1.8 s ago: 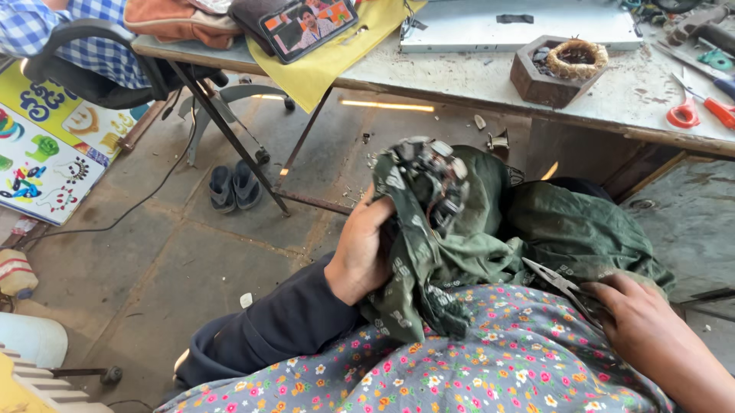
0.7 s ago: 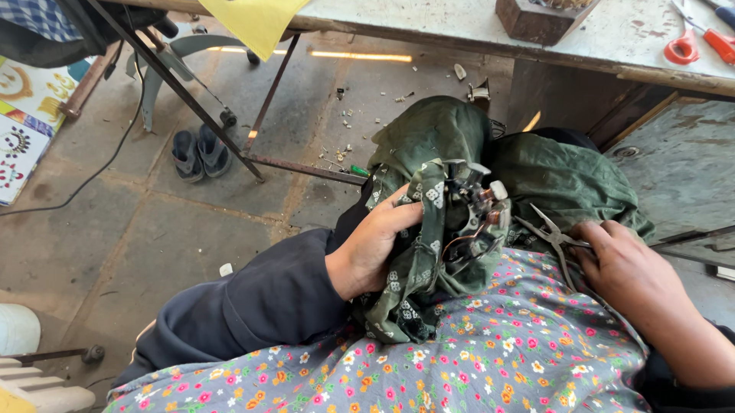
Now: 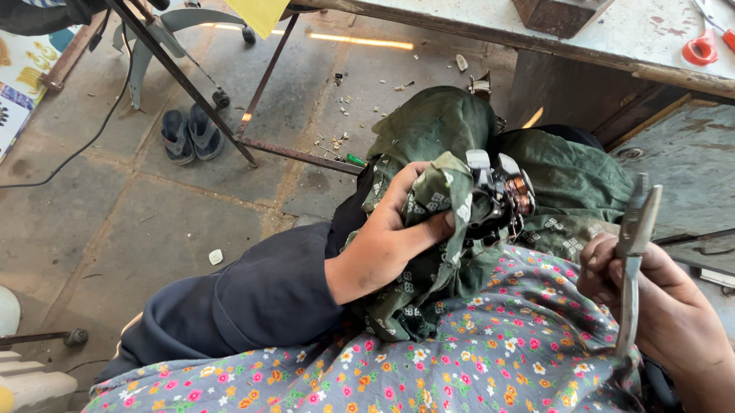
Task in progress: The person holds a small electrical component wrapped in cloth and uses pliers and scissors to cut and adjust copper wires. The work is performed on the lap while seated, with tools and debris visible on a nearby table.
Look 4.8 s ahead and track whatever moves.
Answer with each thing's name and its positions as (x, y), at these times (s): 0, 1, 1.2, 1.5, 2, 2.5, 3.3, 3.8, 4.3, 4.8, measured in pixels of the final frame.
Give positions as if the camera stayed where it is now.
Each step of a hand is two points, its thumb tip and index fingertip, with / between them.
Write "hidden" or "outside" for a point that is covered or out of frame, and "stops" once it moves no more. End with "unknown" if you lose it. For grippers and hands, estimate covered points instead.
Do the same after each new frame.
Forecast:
black stator with copper coils: (496, 195) (517, 323) (521, 326) (517, 331) (514, 343) (508, 319) (419, 204) (428, 244) (440, 255) (443, 259)
green patterned cloth: (436, 247) (457, 227) (462, 231) (461, 230) (466, 235) (439, 225) (439, 262) (457, 270) (402, 301) (397, 301)
metal needle-nose pliers: (632, 247) (566, 236) (566, 236) (566, 236) (566, 236) (566, 236) (567, 243) (539, 296) (491, 298) (494, 295)
left hand: (451, 219)/(452, 176) (467, 334)/(486, 333) (461, 338)/(490, 338) (466, 323)/(489, 329) (460, 325)/(490, 331) (452, 304)/(490, 292) (406, 194)/(436, 181) (428, 226)/(457, 222) (448, 238)/(473, 236) (447, 242)/(474, 237)
right hand: (625, 269)/(606, 264) (562, 338)/(561, 305) (554, 347)/(552, 316) (550, 345)/(542, 319) (536, 351)/(539, 329) (574, 304)/(582, 277) (615, 268)/(597, 231) (562, 315)/(551, 281) (512, 319)/(497, 301) (508, 327)/(497, 290)

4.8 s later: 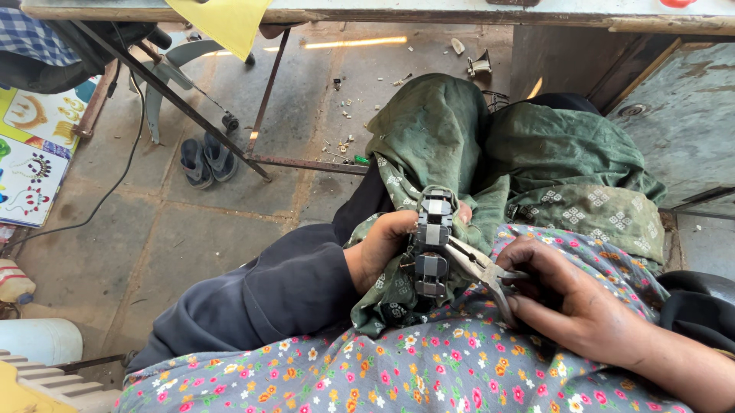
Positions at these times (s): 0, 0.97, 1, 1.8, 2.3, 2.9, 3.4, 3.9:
black stator with copper coils: (433, 243) (447, 257) (444, 259) (455, 226) (432, 224) (441, 197) (428, 183) (415, 254)
green patterned cloth: (393, 289) (389, 283) (385, 284) (426, 200) (409, 199) (408, 181) (390, 217) (391, 219)
metal needle-nose pliers: (488, 272) (504, 291) (503, 293) (504, 272) (481, 262) (481, 257) (495, 241) (509, 275)
left hand: (434, 226)/(462, 217) (434, 237)/(464, 221) (432, 239)/(463, 219) (437, 221)/(436, 181) (416, 213)/(418, 174) (424, 189)/(411, 152) (412, 177)/(403, 149) (399, 238)/(408, 210)
right hand: (509, 303)/(494, 267) (509, 309)/(509, 327) (510, 312)/(510, 334) (511, 294)/(507, 321) (490, 283)/(486, 307) (484, 287)/(488, 298) (500, 271)/(496, 263) (517, 291)/(505, 261)

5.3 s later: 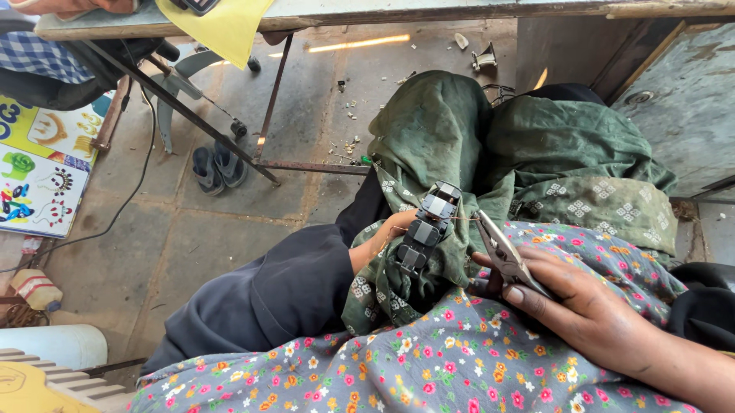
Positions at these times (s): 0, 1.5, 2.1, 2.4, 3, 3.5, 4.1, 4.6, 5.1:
black stator with copper coils: (428, 227) (463, 182) (476, 177) (487, 187) (511, 226) (496, 215) (495, 235) (492, 229) (488, 227)
green patterned cloth: (400, 285) (418, 249) (427, 246) (432, 206) (451, 232) (445, 224) (441, 264) (437, 263) (431, 262)
metal needle-nose pliers: (509, 262) (545, 230) (614, 177) (558, 208) (544, 200) stops
left hand: (458, 229)/(463, 230) (427, 179)/(442, 169) (440, 193)/(442, 175) (458, 224)/(445, 183) (478, 263)/(461, 209) (466, 240)/(456, 200) (464, 234)/(465, 203) (453, 221)/(469, 209) (452, 222)/(467, 219)
right hand: (512, 295)/(484, 261) (544, 252)/(515, 236) (622, 214)/(626, 187) (583, 240)/(560, 196) (585, 250)/(573, 224) (553, 299)/(545, 270) (624, 195)/(610, 188) (625, 199)/(612, 180) (642, 215)/(623, 188)

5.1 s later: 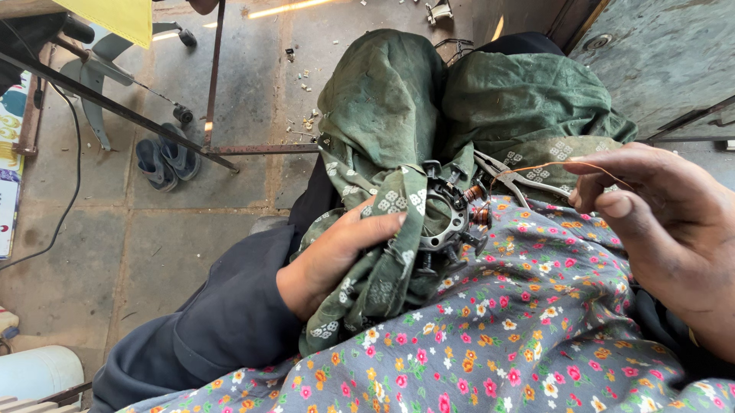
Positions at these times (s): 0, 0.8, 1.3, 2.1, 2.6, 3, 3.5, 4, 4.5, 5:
black stator with copper coils: (443, 218) (440, 226) (472, 277) (466, 289) (455, 287) (465, 288) (407, 183) (428, 193) (436, 203) (436, 199)
green patterned cloth: (385, 262) (389, 232) (413, 214) (395, 219) (381, 221) (390, 210) (374, 251) (384, 253) (389, 261) (389, 261)
left hand: (403, 217)/(422, 209) (407, 255)/(383, 211) (403, 304)/(418, 278) (423, 316)/(428, 334) (407, 318)/(409, 340) (408, 311)/(410, 316) (385, 202)/(378, 164) (393, 208)/(407, 189) (396, 211)/(429, 218) (398, 223)/(413, 204)
right hand: (604, 197)/(584, 166) (551, 281)/(546, 199) (533, 268)/(519, 235) (511, 324)/(496, 311) (531, 302)/(530, 271) (542, 281)/(489, 264) (564, 226)/(587, 163) (546, 232)/(584, 146) (528, 248)/(520, 188) (556, 222)/(551, 195)

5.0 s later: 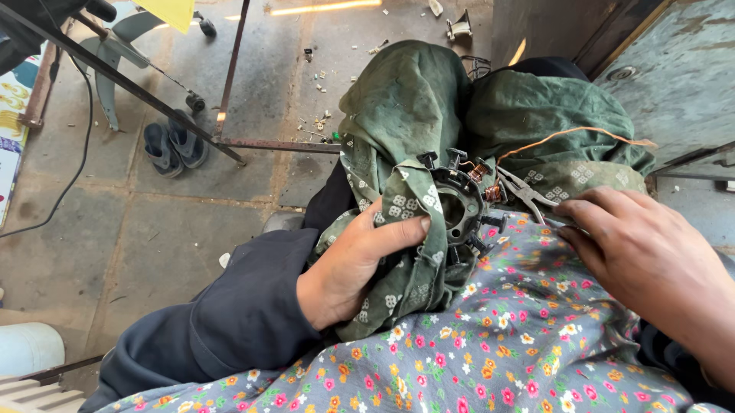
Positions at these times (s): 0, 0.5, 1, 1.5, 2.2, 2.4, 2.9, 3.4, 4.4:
black stator with copper coils: (459, 203) (472, 224) (457, 218) (456, 221) (453, 213) (449, 210) (443, 206) (418, 171) (407, 178)
green patterned cloth: (408, 262) (411, 223) (406, 264) (405, 264) (404, 220) (401, 217) (399, 254) (389, 236) (386, 250)
left hand: (421, 224)/(435, 207) (439, 255)/(446, 206) (422, 229)/(435, 205) (423, 229)/(435, 211) (427, 241)/(428, 208) (422, 236)/(426, 205) (402, 228)/(421, 212) (380, 203)/(413, 198) (388, 209)/(406, 175)
right hand: (569, 237)/(565, 210) (579, 254)/(567, 174) (647, 291)/(593, 299) (650, 197)/(610, 212) (586, 234)/(583, 219) (580, 224)/(585, 212) (590, 224)/(581, 207) (605, 163)/(619, 138) outside

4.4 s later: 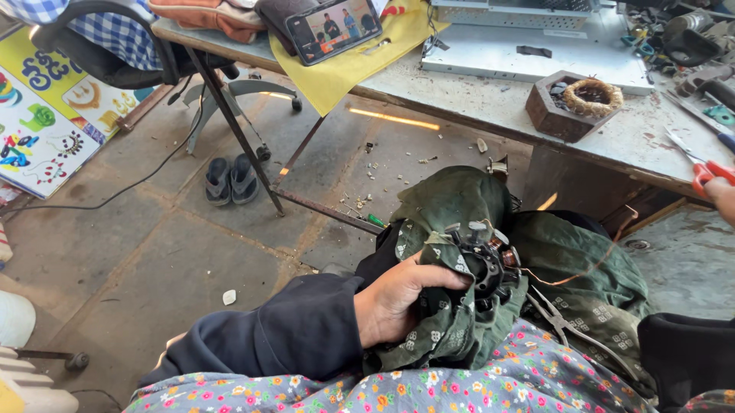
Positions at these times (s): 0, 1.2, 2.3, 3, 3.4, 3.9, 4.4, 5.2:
black stator with copper coils: (480, 266) (460, 248) (459, 247) (472, 292) (487, 339) (493, 360) (475, 321) (446, 208)
green patterned cloth: (448, 315) (444, 316) (445, 314) (444, 264) (463, 282) (471, 292) (456, 283) (419, 284)
orange-handled scissors: (701, 168) (530, 335) (513, 327) (558, 375) outside outside (523, 394) (530, 354)
left hand: (461, 284)/(478, 264) (453, 289)/(463, 245) (456, 278)/(472, 250) (459, 298)/(445, 276) (454, 333)/(452, 331) (465, 344)/(463, 350) (460, 328)/(452, 309) (426, 227)/(415, 200)
right hand: (688, 163)/(695, 159) (530, 387)/(534, 316) (507, 357)/(522, 311) outside/(558, 359) outside/(576, 391) outside/(574, 397) outside/(511, 393) (535, 385)/(552, 327)

